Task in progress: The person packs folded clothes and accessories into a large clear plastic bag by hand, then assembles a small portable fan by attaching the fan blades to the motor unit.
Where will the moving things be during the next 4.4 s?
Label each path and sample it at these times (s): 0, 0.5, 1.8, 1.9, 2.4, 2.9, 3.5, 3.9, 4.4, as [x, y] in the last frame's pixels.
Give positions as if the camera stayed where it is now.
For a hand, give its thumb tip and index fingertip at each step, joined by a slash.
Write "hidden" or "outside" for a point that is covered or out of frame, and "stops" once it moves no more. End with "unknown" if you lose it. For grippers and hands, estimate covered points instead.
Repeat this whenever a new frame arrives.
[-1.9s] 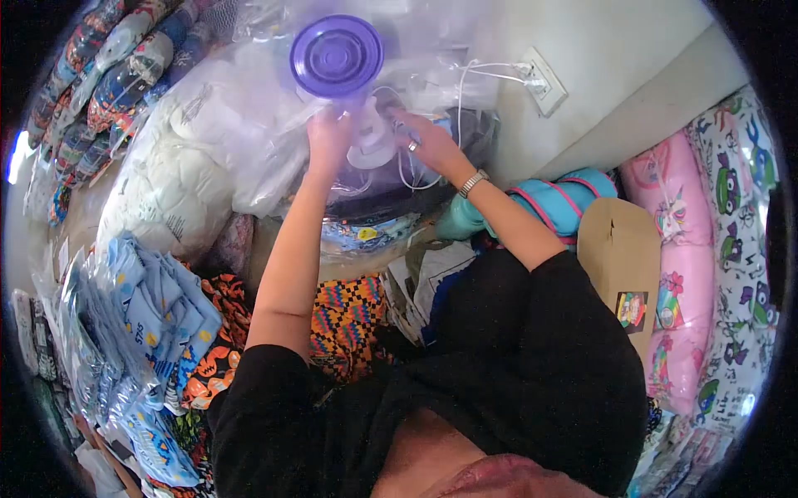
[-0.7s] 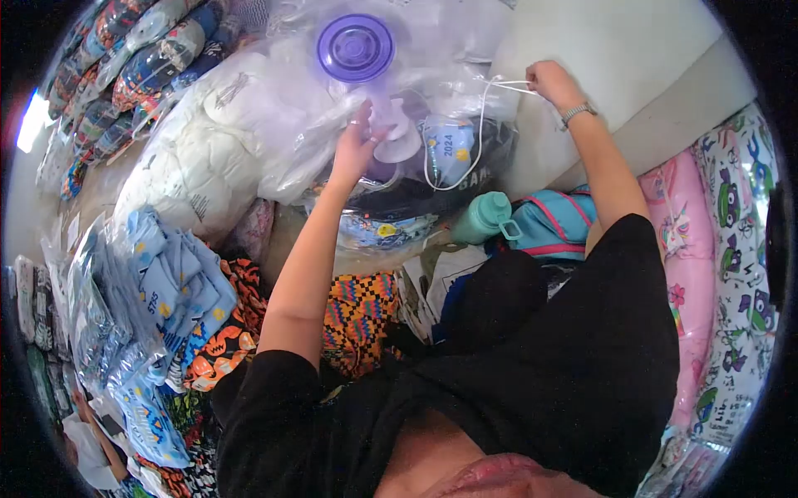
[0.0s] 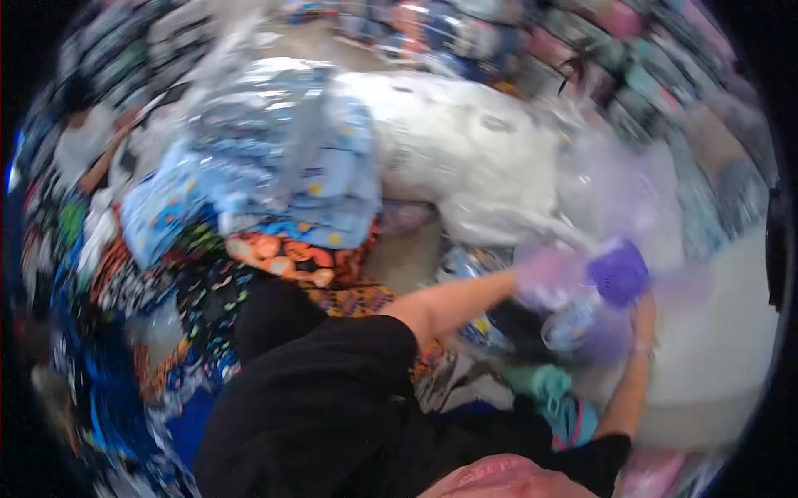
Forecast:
purple and white clip fan: [601, 274] [601, 293] [582, 264] [581, 268] [628, 266] [604, 293] [589, 289] [577, 272] [617, 288]
left hand: [573, 278]/[574, 272] [574, 291]/[581, 273] [561, 274]/[560, 264] [559, 277]/[557, 266] [534, 308]/[543, 273] [528, 302]/[537, 262] [492, 298]/[505, 266] [476, 289]/[483, 256] [505, 284]/[505, 257]
right hand: [631, 299]/[638, 287] [635, 297]/[637, 285] [564, 277]/[581, 260] [561, 274]/[575, 259] [589, 281]/[591, 269] [579, 300]/[588, 288] [583, 298]/[595, 284] [573, 290]/[584, 274] [586, 296]/[589, 283]

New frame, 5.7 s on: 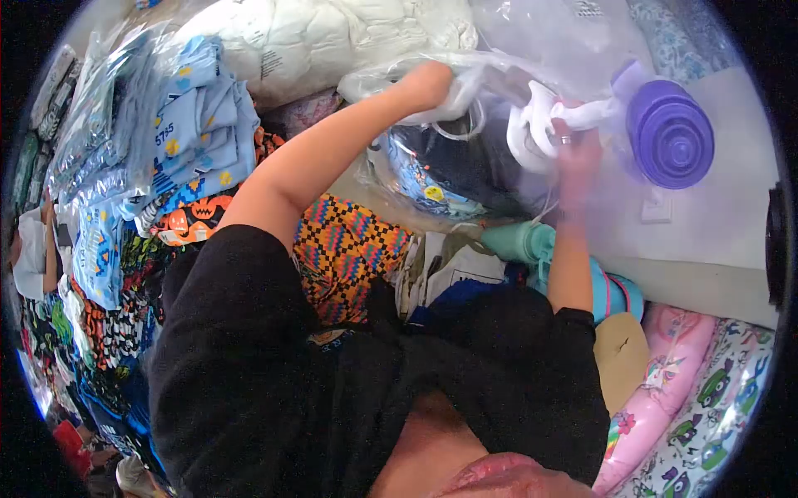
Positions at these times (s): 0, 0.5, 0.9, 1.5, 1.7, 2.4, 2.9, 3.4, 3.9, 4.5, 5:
purple and white clip fan: [620, 118] [572, 83] [538, 86] [577, 107] [530, 113] [505, 113] [496, 114] [484, 117] [486, 113] [493, 116] [589, 85]
left hand: [441, 89]/[439, 89] [407, 74]/[393, 72] [393, 73]/[386, 73] [440, 84]/[429, 50] [437, 73]/[430, 45] [444, 109]/[460, 76] [429, 108]/[443, 79] [348, 154]/[343, 133] [379, 171]/[378, 153] [365, 109]/[367, 95] [435, 83]/[443, 68]
right hand: [556, 127]/[563, 119] [509, 112]/[517, 98] [493, 109]/[490, 95] [518, 134]/[521, 118] [503, 139]/[512, 122] [484, 122]/[496, 104] [476, 117]/[485, 101] [437, 115]/[442, 98] [472, 119]/[477, 104] [487, 115]/[490, 103] [545, 121]/[547, 109]

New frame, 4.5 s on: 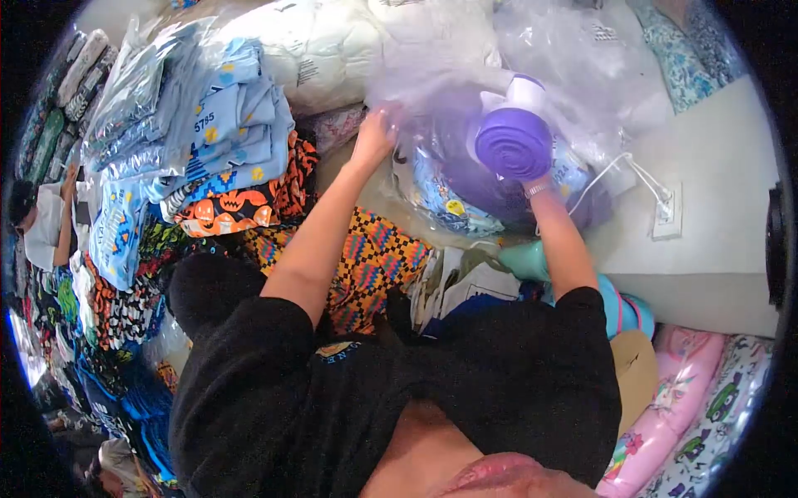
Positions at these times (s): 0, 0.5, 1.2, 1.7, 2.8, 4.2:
purple and white clip fan: [514, 132] [598, 99] [538, 116] [502, 124] [502, 132] [501, 112]
left hand: [396, 122]/[398, 109] [461, 102]/[469, 88] [429, 74]/[437, 66] [418, 169]/[425, 153] [316, 328]/[325, 295] [264, 347]/[264, 345]
right hand: [509, 133]/[512, 122] [562, 139]/[564, 128] [506, 134]/[513, 121] [488, 139]/[497, 121] [521, 163]/[531, 138] [378, 278]/[369, 270]

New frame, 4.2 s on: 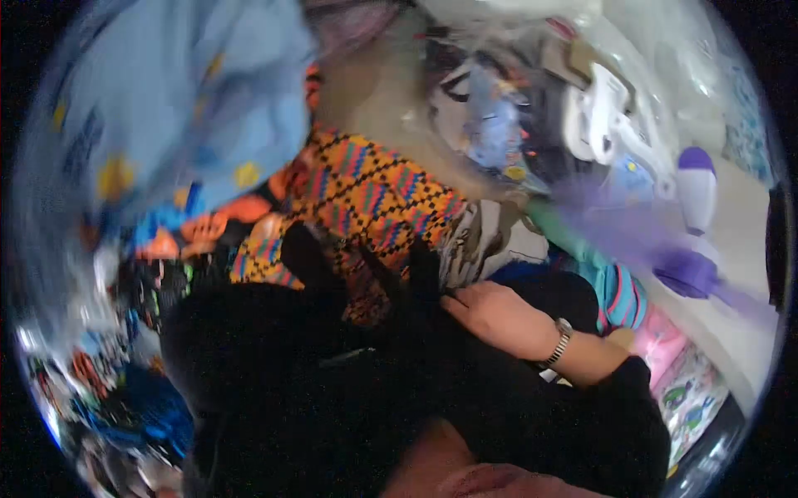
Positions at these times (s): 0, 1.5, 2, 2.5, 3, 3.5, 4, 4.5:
white power cord with plug: hidden [699, 210] [728, 190] [744, 171] hidden hidden [725, 202] [706, 226]
left hand: [266, 322]/[263, 316] outside outside outside outside outside outside outside
right hand: [470, 316]/[453, 300] [698, 217]/[693, 212] [727, 203]/[723, 199] [746, 186]/[743, 188] unknown

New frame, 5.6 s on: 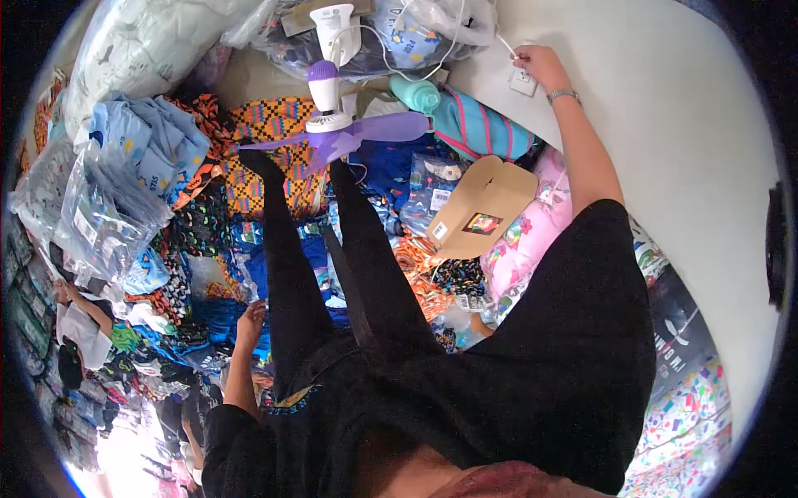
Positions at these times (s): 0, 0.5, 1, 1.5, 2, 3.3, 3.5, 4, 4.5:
purple and white clip fan: [324, 86] [324, 86] [324, 86] [316, 117] [342, 66] [313, 56] [322, 56] [314, 62] [331, 57]
white power cord with plug: [506, 46] [497, 50] outside outside outside hidden hidden hidden outside
left hand: [259, 310]/[260, 301] [253, 316]/[253, 308] [230, 277]/[236, 264] [255, 163]/[246, 156] [198, 129]/[202, 117] [349, 62]/[350, 58] [348, 67]/[352, 58] [350, 60]/[348, 66] [338, 42]/[344, 58]
right hand: [515, 60]/[515, 57] [514, 67]/[515, 64] [383, 3]/[386, 14] [319, 71]/[328, 75] [326, 37]/[337, 50] unknown

